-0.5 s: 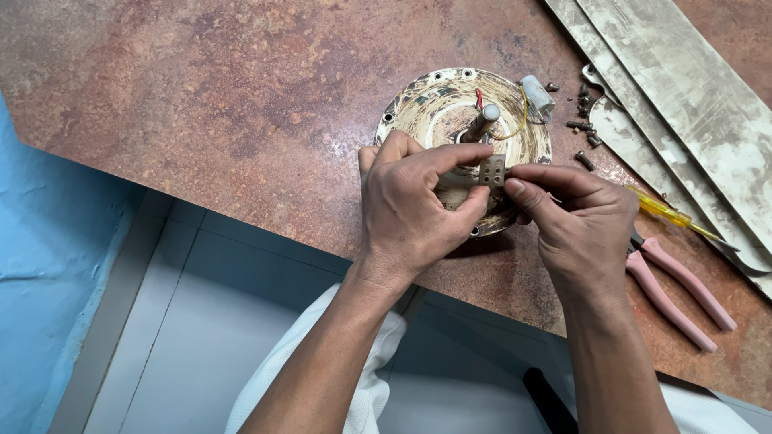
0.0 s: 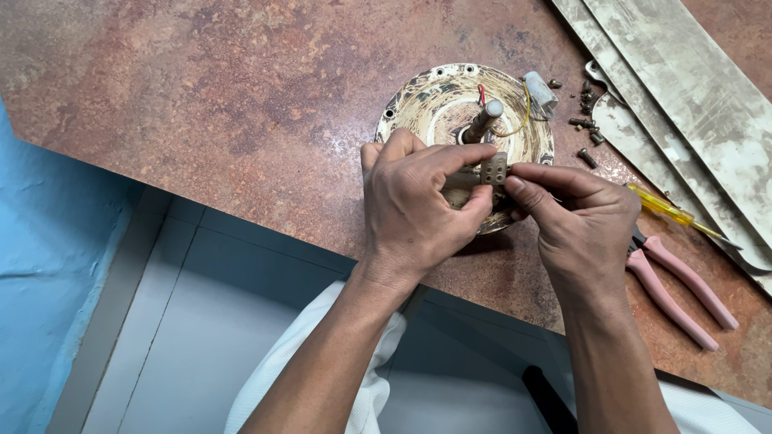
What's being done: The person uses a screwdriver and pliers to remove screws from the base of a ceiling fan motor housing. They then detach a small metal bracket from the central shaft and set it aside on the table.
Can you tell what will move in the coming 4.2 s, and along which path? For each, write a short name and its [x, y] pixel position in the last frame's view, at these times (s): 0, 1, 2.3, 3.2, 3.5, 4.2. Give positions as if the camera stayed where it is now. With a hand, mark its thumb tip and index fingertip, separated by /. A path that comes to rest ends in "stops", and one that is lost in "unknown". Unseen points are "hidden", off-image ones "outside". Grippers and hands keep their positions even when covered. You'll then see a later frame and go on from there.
right hand: [511, 182]/[515, 167] [520, 177]/[521, 166] [540, 171]/[544, 162] [524, 172]/[532, 162] [522, 175]/[529, 162] [531, 176]/[539, 158]

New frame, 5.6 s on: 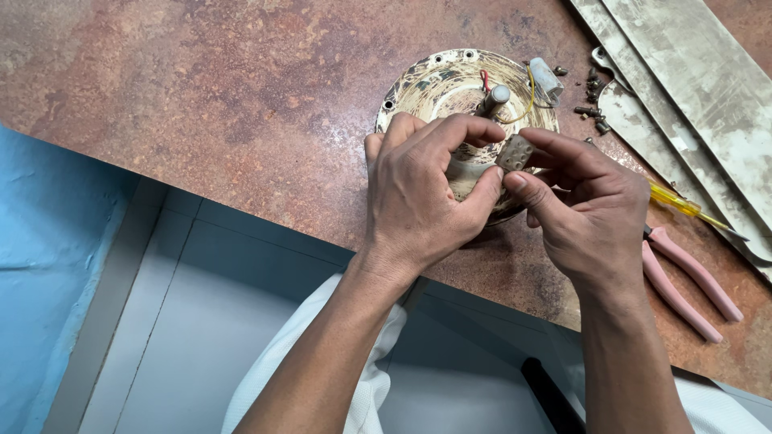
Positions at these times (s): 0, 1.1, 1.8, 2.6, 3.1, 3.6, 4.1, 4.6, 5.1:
left hand: [493, 179]/[494, 141] [484, 178]/[499, 129] [500, 188]/[497, 146] [508, 191]/[501, 147] [502, 177]/[493, 137] [499, 174]/[499, 138] [498, 174]/[496, 137] [497, 178]/[495, 140] [507, 187]/[512, 143]
right hand: [510, 177]/[524, 140] [507, 179]/[521, 140] [515, 182]/[533, 156] [516, 185]/[527, 155] [673, 105]/[685, 78] [629, 165]/[639, 155] [622, 157]/[643, 143] [578, 83]/[585, 77] [579, 88]/[586, 83]

